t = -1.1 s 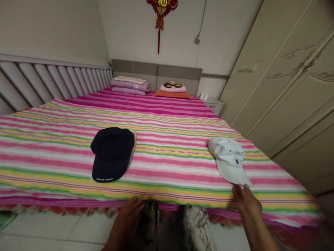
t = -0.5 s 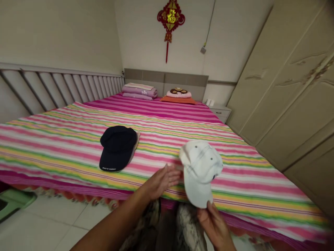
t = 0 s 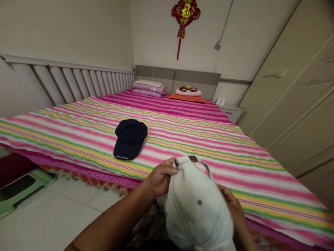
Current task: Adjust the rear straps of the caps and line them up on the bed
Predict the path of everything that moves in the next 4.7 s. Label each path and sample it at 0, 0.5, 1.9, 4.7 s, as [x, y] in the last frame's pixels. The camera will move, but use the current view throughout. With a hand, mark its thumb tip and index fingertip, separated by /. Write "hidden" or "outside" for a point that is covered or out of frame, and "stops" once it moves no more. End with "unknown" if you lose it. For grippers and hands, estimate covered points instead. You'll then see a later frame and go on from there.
white baseball cap: [198, 206] [186, 231] [166, 215] [128, 133]
left hand: [178, 173]/[184, 167] [183, 188]/[184, 187] [159, 166]/[163, 173] [119, 134]/[125, 137]
right hand: [217, 186]/[210, 182] [194, 191]/[194, 192] [196, 168]/[193, 171] [141, 139]/[139, 141]

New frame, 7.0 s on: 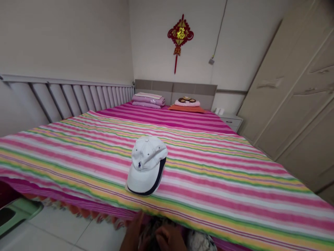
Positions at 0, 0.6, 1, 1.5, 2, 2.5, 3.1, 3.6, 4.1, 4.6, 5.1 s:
white baseball cap: [147, 162] [147, 162] [147, 162] [147, 162] [147, 162] [144, 160] [144, 160] [150, 152] [173, 204] outside outside
left hand: [147, 230]/[147, 212] [165, 180]/[165, 174] [162, 180]/[163, 175] [173, 180]/[170, 198] [175, 160]/[175, 187] [132, 167]/[127, 167] [128, 167]/[129, 169] [136, 173]/[127, 160] unknown
right hand: [160, 237]/[154, 238] [170, 239]/[166, 244] [175, 238]/[173, 247] [223, 199]/[214, 214] [241, 173]/[222, 181] [186, 197]/[185, 191] [151, 173]/[154, 167] [163, 164]/[163, 160] [199, 198]/[195, 187] [235, 248]/[214, 246] outside/[223, 238]

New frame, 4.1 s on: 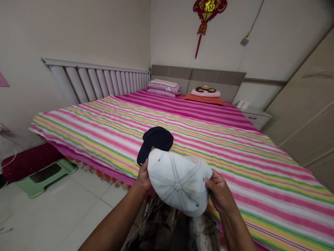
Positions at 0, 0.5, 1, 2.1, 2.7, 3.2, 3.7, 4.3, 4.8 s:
white baseball cap: [179, 181] [186, 219] [193, 244] [184, 250] outside [184, 250] [183, 249] [184, 250] outside
right hand: [204, 180]/[202, 171] [232, 223]/[212, 218] [242, 228]/[223, 212] [231, 201]/[228, 207] [227, 196]/[229, 208] [206, 195]/[209, 205] [200, 193]/[204, 206] [196, 195]/[199, 205] [194, 198]/[197, 209]

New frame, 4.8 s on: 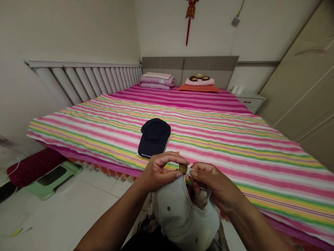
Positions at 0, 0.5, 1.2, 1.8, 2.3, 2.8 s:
left hand: [181, 174]/[187, 163] [183, 173]/[188, 162] [182, 173]/[184, 161] [184, 171]/[184, 161] [171, 165]/[188, 157] [190, 176]/[191, 176]
right hand: [189, 170]/[193, 180] [188, 166]/[192, 176] [189, 168]/[190, 176] [191, 168]/[194, 178] [194, 170]/[197, 179] [199, 173]/[202, 181]

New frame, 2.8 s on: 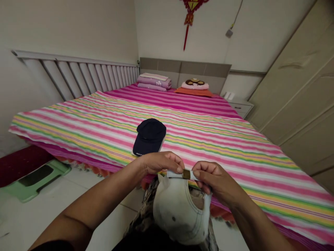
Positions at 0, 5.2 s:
white baseball cap: [181, 208] [203, 185]
right hand: [191, 170]/[194, 177] [226, 203]/[214, 194]

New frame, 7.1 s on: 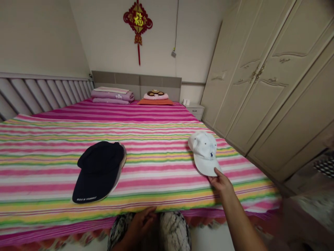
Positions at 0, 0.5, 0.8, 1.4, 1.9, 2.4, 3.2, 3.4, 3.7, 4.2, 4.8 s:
white baseball cap: [205, 151] [204, 158] stops
navy baseball cap: [99, 170] [99, 170] [99, 170] [99, 170] [98, 170] [91, 171] [91, 172] [90, 172] [87, 170] [112, 170] [144, 206]
left hand: [154, 218]/[156, 208] [152, 219]/[155, 208] [143, 208]/[144, 199] [101, 199]/[100, 199] [93, 190]/[91, 184] [84, 194]/[80, 186] [74, 203]/[71, 209] [72, 203]/[69, 209] [73, 195]/[68, 197] [110, 216]/[108, 200] [104, 205]/[115, 193]
right hand: [213, 168]/[213, 163] [215, 170]/[214, 168] [213, 176]/[213, 178] [154, 235]/[157, 243] [154, 231]/[157, 239] [155, 231]/[157, 239] [154, 231]/[158, 240] [154, 229]/[159, 238] [152, 233]/[156, 244] [152, 195]/[145, 193] [168, 189]/[164, 178]

